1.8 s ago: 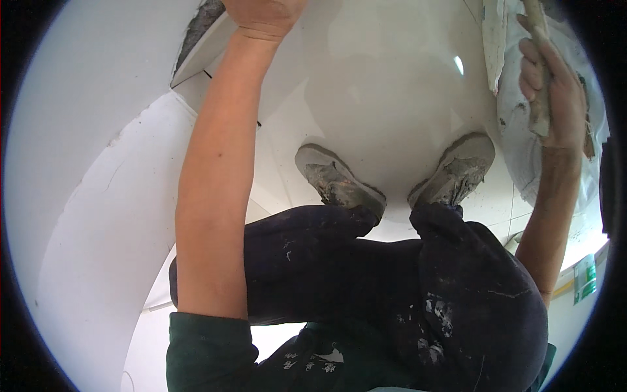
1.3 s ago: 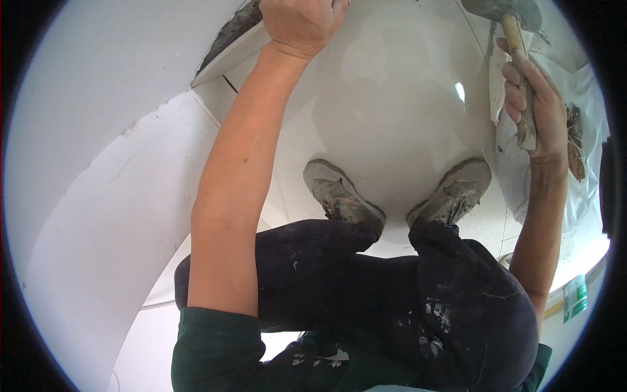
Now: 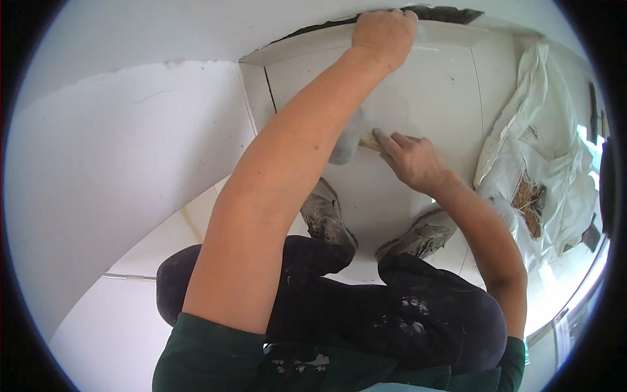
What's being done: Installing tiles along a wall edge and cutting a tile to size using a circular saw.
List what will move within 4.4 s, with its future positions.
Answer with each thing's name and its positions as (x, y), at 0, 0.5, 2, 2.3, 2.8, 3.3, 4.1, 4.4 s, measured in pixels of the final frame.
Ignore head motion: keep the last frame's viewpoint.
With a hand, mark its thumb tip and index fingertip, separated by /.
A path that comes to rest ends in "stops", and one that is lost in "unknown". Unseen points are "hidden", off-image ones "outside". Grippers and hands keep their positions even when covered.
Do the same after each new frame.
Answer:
rubber mallet with wooden handle: (361, 140) (306, 92) (512, 67) (502, 60) (505, 62) (498, 70) (462, 61) (458, 64)
long beige skirting tile: (343, 37) (341, 39) (384, 24) (386, 23) (356, 29) (371, 20) (355, 9) (356, 15)
left hand: (400, 28)/(397, 27) (396, 34)/(395, 36) (375, 21)/(377, 11) (370, 22)/(375, 13) (388, 29)/(375, 34) (369, 6)/(357, 15) (357, 4)/(342, 15) (356, 8)/(343, 21)
right hand: (388, 153)/(382, 133) (333, 105)/(327, 84) (518, 79)/(501, 75) (509, 72)/(492, 69) (512, 73)/(495, 66) (500, 75)/(484, 70) (464, 65)/(449, 75) (459, 65)/(445, 77)

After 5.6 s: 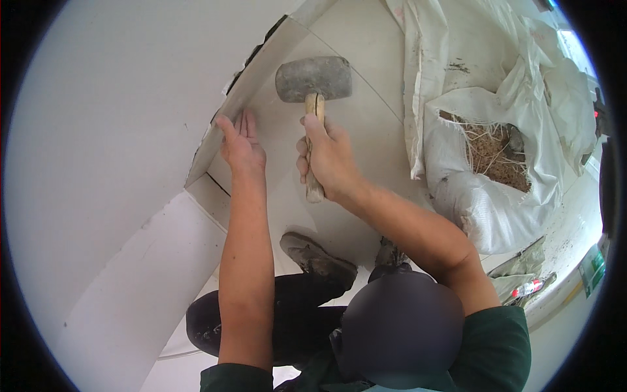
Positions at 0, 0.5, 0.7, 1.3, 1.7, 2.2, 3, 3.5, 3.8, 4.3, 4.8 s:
rubber mallet with wooden handle: (315, 100) (297, 98) (293, 96) (289, 110) (337, 142) (337, 150) stops
long beige skirting tile: (233, 104) (226, 102) (227, 102) (224, 109) (224, 107) (237, 99) (238, 97) (238, 105) (235, 111) (233, 118) (245, 128)
left hand: (218, 112)/(233, 111) (217, 108)/(233, 113) (217, 111)/(232, 113) (211, 124)/(229, 125) (208, 122)/(218, 124) (211, 124)/(222, 130) (203, 127)/(212, 134) (207, 132)/(216, 135) (202, 133)/(213, 137) (204, 140)/(211, 143) (227, 142)/(214, 135)
right hand: (306, 108)/(297, 118) (286, 112)/(284, 127) (286, 114)/(283, 132) (280, 124)/(280, 142) (340, 179)/(346, 173) (287, 20)/(312, 14) (281, 15)/(293, 12) (296, 20)/(304, 14) (293, 23)/(302, 16) (294, 38)/(298, 27) (323, 69)/(330, 60)

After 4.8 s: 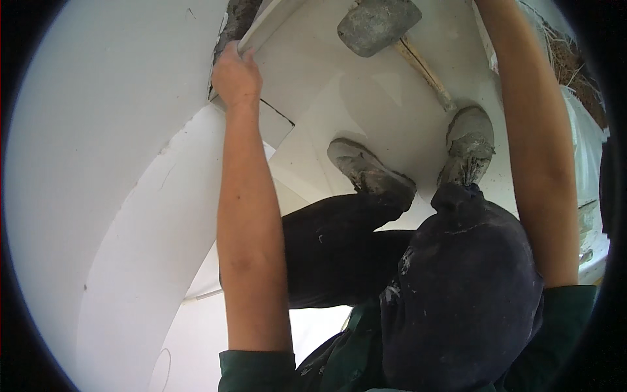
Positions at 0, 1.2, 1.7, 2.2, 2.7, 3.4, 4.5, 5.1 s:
long beige skirting tile: (271, 20) (279, 14) (277, 12) (268, 22) (272, 18) outside outside outside
left hand: (253, 46)/(237, 41) (249, 46)/(246, 48) (246, 58)/(239, 51) (244, 55)/(248, 54) (248, 54)/(254, 52) (282, 14)/(285, 13) outside unknown

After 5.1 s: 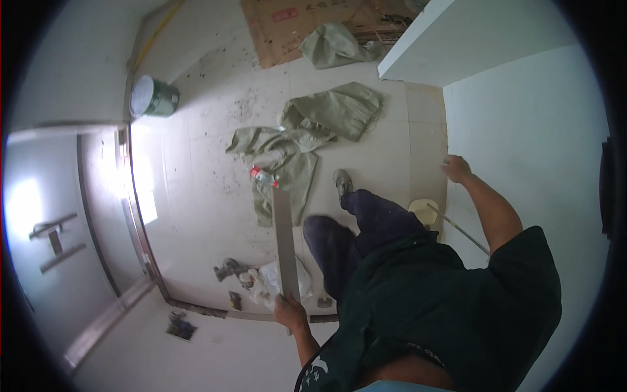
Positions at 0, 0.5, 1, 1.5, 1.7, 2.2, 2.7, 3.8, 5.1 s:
long beige skirting tile: (285, 250) (260, 83) outside outside outside outside (525, 22) (569, 140) (561, 209)
left hand: (290, 292)/(285, 299) (240, 112)/(233, 118) outside outside outside outside (523, 10)/(523, 10) (576, 112)/(576, 114) (562, 207)/(560, 208)
right hand: (440, 168)/(444, 162) (455, 152)/(457, 156) (390, 78)/(393, 87) (404, 14)/(404, 23) outside/(438, 7) (488, 1)/(494, 9) (525, 27)/(525, 28) (569, 133)/(567, 133) (519, 201)/(518, 198)

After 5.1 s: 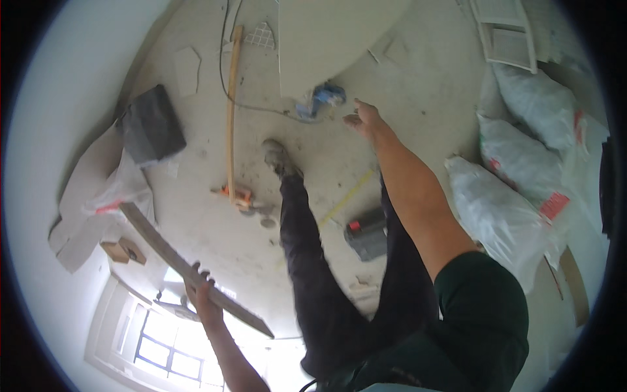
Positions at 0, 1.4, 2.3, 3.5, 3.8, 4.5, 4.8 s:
long beige skirting tile: (191, 274) (111, 198) (100, 45) (144, 76) (135, 81) (162, 104) (243, 98)
blue handheld circular saw: (321, 99) (160, 298) hidden hidden hidden hidden hidden
left hand: (205, 286)/(192, 267) (95, 193)/(119, 200) (63, 70)/(90, 90) (92, 75)/(132, 102) (82, 86)/(130, 109) (145, 54)/(172, 98) (247, 46)/(244, 85)
right hand: (354, 100)/(349, 107) (294, 215)/(296, 223) unknown

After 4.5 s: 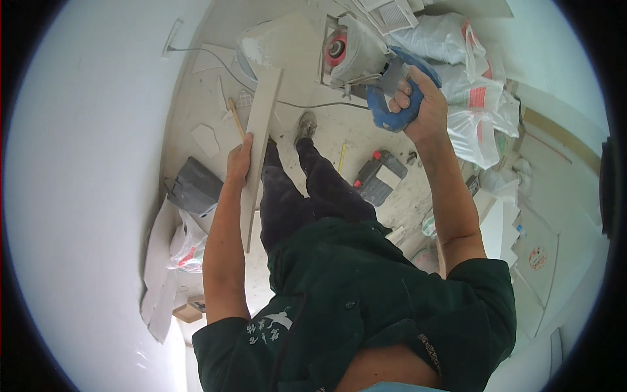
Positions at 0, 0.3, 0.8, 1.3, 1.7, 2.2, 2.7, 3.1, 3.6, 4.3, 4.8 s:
long beige skirting tile: (257, 149) (274, 137) (288, 132) (293, 137) (292, 135) (293, 134) (293, 134) (294, 135) (295, 135) (297, 135) (300, 135)
blue handheld circular saw: (372, 67) (372, 81) (363, 90) (356, 78) (352, 72) stops
left hand: (248, 134)/(252, 147) (267, 116)/(268, 131) (283, 114)/(282, 130) (287, 122)/(287, 138) stops
right hand: (412, 69)/(407, 71) (399, 82)/(395, 86) (385, 90)/(382, 94) (376, 76)/(373, 78) (371, 70)/(369, 74) (368, 70)/(367, 73) (368, 68)/(366, 72) (366, 69)/(365, 72) (365, 69)/(364, 72) (362, 67)/(362, 71) (364, 73)/(363, 76)

